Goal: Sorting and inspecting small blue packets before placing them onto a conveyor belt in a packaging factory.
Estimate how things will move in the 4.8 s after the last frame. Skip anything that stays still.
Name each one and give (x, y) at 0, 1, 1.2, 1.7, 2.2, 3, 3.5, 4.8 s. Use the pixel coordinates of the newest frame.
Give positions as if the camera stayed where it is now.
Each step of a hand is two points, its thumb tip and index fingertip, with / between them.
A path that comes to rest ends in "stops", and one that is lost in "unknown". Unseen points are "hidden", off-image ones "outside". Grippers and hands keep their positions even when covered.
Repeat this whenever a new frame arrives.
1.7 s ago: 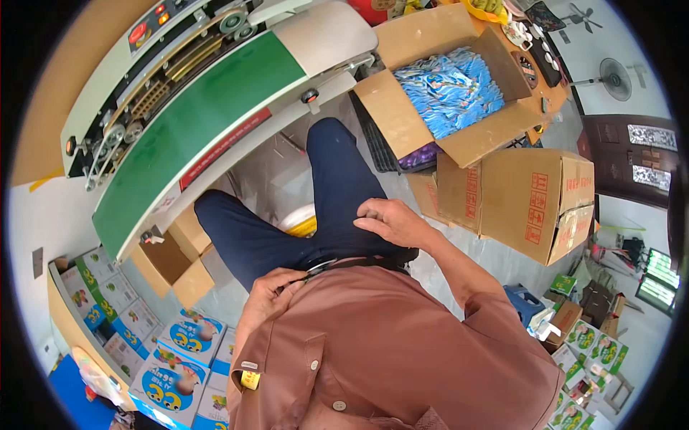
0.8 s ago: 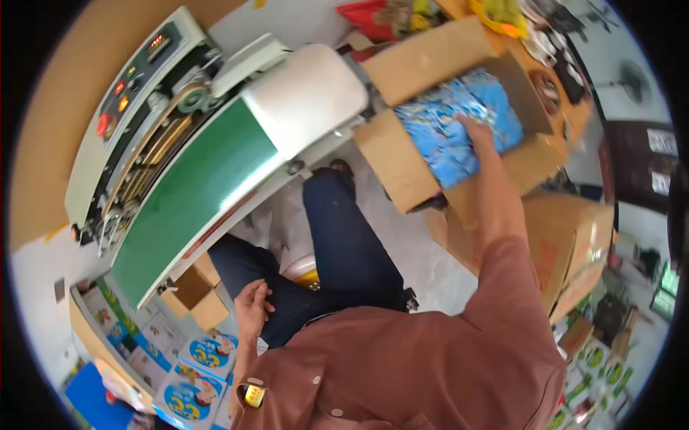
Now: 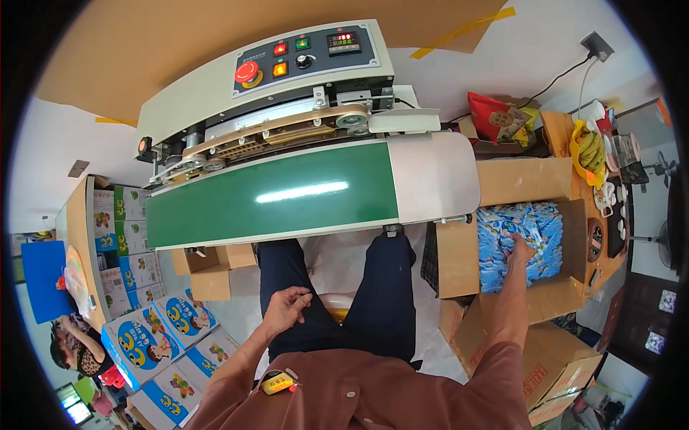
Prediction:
stack of blue packets: (521, 241) (442, 319) (388, 334) (341, 302) (309, 281) (256, 262) (261, 248) (257, 208)
small blue packet: hidden hidden hidden hidden hidden (409, 185) (379, 148) (197, 195)
left hand: (309, 297)/(310, 294) (415, 325)/(450, 263) (374, 358)/(399, 335) (346, 321)/(348, 296) (309, 299)/(304, 277) (273, 278)/(258, 248) (278, 268)/(265, 238) (283, 223)/(272, 199)
right hand: (514, 234)/(521, 239) (452, 323)/(460, 291) (399, 339)/(395, 309) (354, 318)/(358, 299) (333, 289)/(331, 275) (421, 169)/(415, 161) (383, 141)/(381, 136) (319, 216)/(322, 201)

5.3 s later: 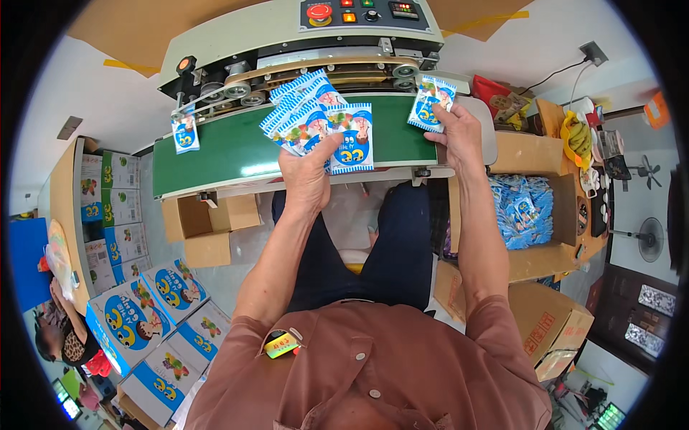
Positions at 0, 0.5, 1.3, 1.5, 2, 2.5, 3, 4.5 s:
stack of blue packets: (317, 121) (319, 114) (324, 118) (324, 120) (342, 125) (344, 123) (338, 123) (343, 127)
small blue packet: (432, 104) (377, 98) (377, 98) (377, 98) (377, 98) hidden hidden hidden
small blue packet: hidden hidden (428, 100) (412, 97) (339, 98) (250, 112) (250, 112) hidden
small blue packet: hidden hidden hidden hidden hidden (399, 118) (417, 98) (192, 130)
left hand: (340, 136)/(321, 115) (347, 127)/(326, 106) (343, 129)/(328, 113) (342, 133)/(330, 116) (358, 142)/(349, 125) (364, 136)/(353, 119) (356, 137)/(347, 121) (361, 138)/(354, 123)
right hand: (438, 104)/(434, 102) (396, 93)/(396, 93) (430, 98)/(427, 99) (416, 92)/(413, 94) (388, 125)/(384, 125) (410, 127)/(403, 121) (420, 103)/(416, 103) (424, 95)/(419, 100)

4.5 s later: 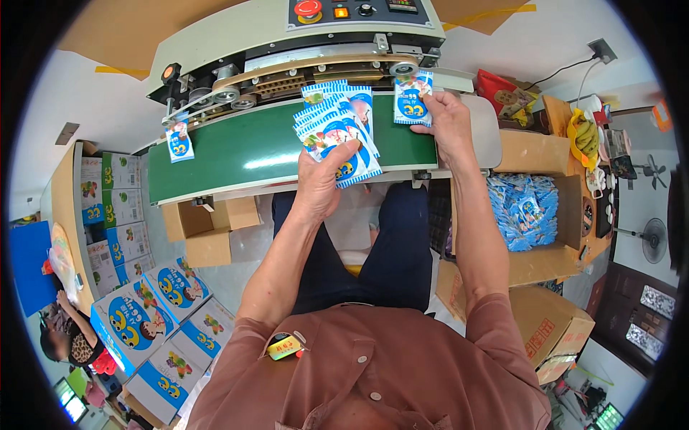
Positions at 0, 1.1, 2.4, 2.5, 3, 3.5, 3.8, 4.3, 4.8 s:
stack of blue packets: (337, 131) (352, 128) (356, 142) (359, 142) (381, 156) (357, 144) (359, 139) (360, 141) (351, 136)
small blue packet: (413, 98) (225, 125) hidden hidden hidden hidden hidden hidden hidden
small blue packet: hidden (428, 101) (207, 130) (207, 130) (207, 130) hidden hidden hidden hidden
small blue packet: hidden hidden (404, 98) (391, 99) (295, 107) (295, 107) (295, 107) hidden hidden
small blue packet: hidden hidden hidden hidden (424, 106) (410, 97) (357, 89) stops
small blue packet: hidden hidden hidden hidden hidden hidden hidden (403, 126) (425, 99)
left hand: (356, 142)/(349, 126) (370, 144)/(364, 128) (375, 159)/(371, 139) (378, 160)/(374, 141) (398, 172)/(396, 153) (376, 154)/(374, 141) (374, 145)/(372, 135) (379, 143)/(376, 131) (367, 141)/(363, 131)
right hand: (425, 94)/(420, 98) (438, 94)/(430, 99) (418, 90)/(413, 95) (415, 89)/(411, 92) (435, 106)/(424, 105) (419, 87)/(412, 91) (414, 101)/(399, 107) (411, 124)/(403, 133) (436, 87)/(428, 98)

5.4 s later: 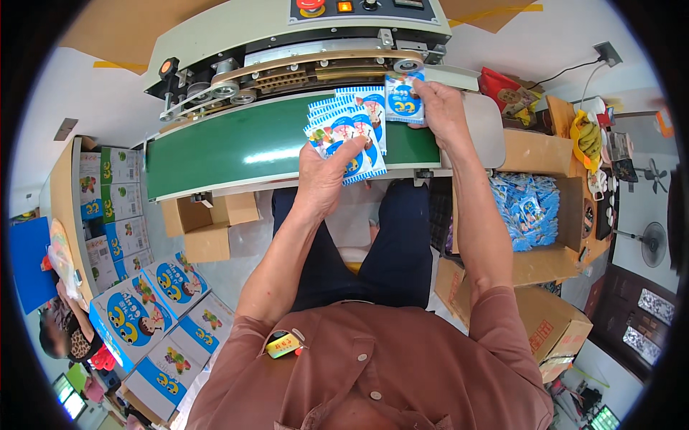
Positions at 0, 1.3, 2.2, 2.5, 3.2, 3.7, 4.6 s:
stack of blue packets: (348, 133) (359, 129) (340, 120) (335, 120) (347, 120) (343, 128) (369, 121)
small blue packet: (405, 97) (186, 132) hidden hidden hidden hidden hidden
small blue packet: hidden hidden (384, 126) (381, 122) (408, 115) (421, 97) (269, 110)
left hand: (362, 137)/(359, 125) (377, 143)/(364, 121) (382, 134)/(367, 119) (378, 130)/(364, 116) (374, 126)/(364, 117) (351, 127)/(358, 119) (384, 130)/(385, 122)
right hand: (418, 81)/(411, 94) (416, 85)/(406, 92) (394, 127)/(380, 126) (399, 122)/(381, 119) (418, 117)/(408, 112) (428, 92)/(421, 92) (421, 117)/(411, 113)

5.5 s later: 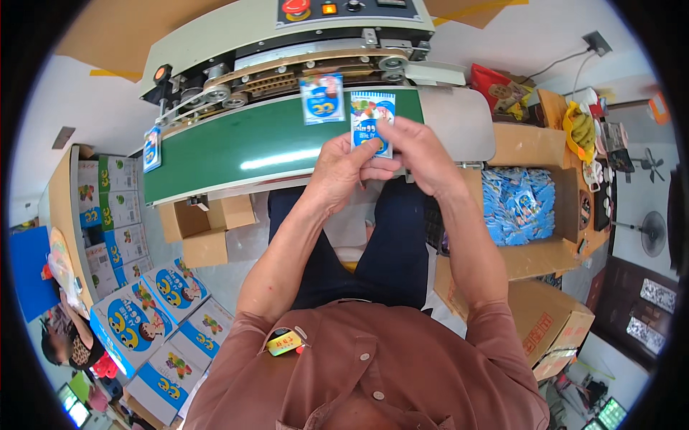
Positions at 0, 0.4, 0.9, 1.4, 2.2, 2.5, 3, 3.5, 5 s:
small blue packet: (372, 121) (424, 93) (137, 177) (137, 177) (137, 177) (137, 177) hidden hidden hidden
left hand: (376, 139)/(384, 140) (388, 161)/(394, 159) (393, 204)/(397, 199) (285, 233)/(288, 231) (288, 233)/(286, 228) (291, 226)/(288, 222) (294, 220)/(289, 216) (299, 218)/(293, 217) (496, 219)/(513, 175)
right hand: (387, 118)/(375, 122) (423, 91)/(417, 93) (374, 94)/(371, 95) (379, 204)/(377, 200) (400, 207)/(400, 205) (439, 209)/(438, 206) (505, 217)/(515, 214) (485, 199)/(485, 175) (522, 208)/(524, 189)

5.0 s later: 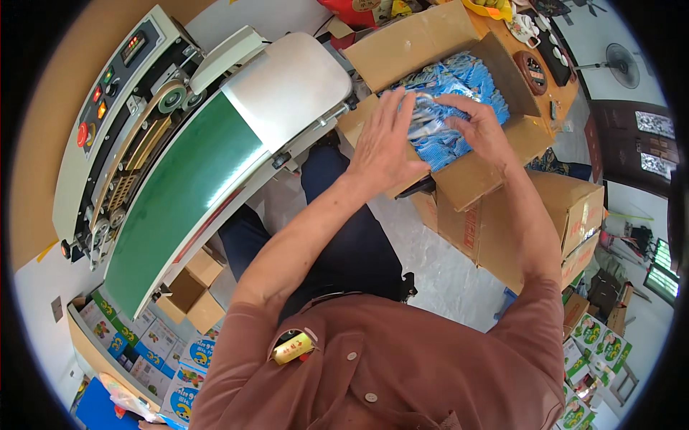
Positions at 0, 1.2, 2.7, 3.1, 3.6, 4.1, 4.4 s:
stack of blue packets: (433, 116) (291, 69) (212, 270) (206, 260) (170, 257) (135, 242) (126, 231)
left hand: (418, 159)/(406, 100) (319, 107)/(270, 49) (239, 278)/(212, 246) (231, 270)/(204, 240) (187, 272)/(172, 233) (159, 262)/(133, 220) (145, 249)/(126, 208)
right hand: (450, 124)/(439, 103) (311, 94)/(300, 38) (219, 274)/(210, 240) (216, 255)/(215, 221) (286, 247)/(284, 237) (299, 263)/(299, 269) (284, 246)/(284, 250)

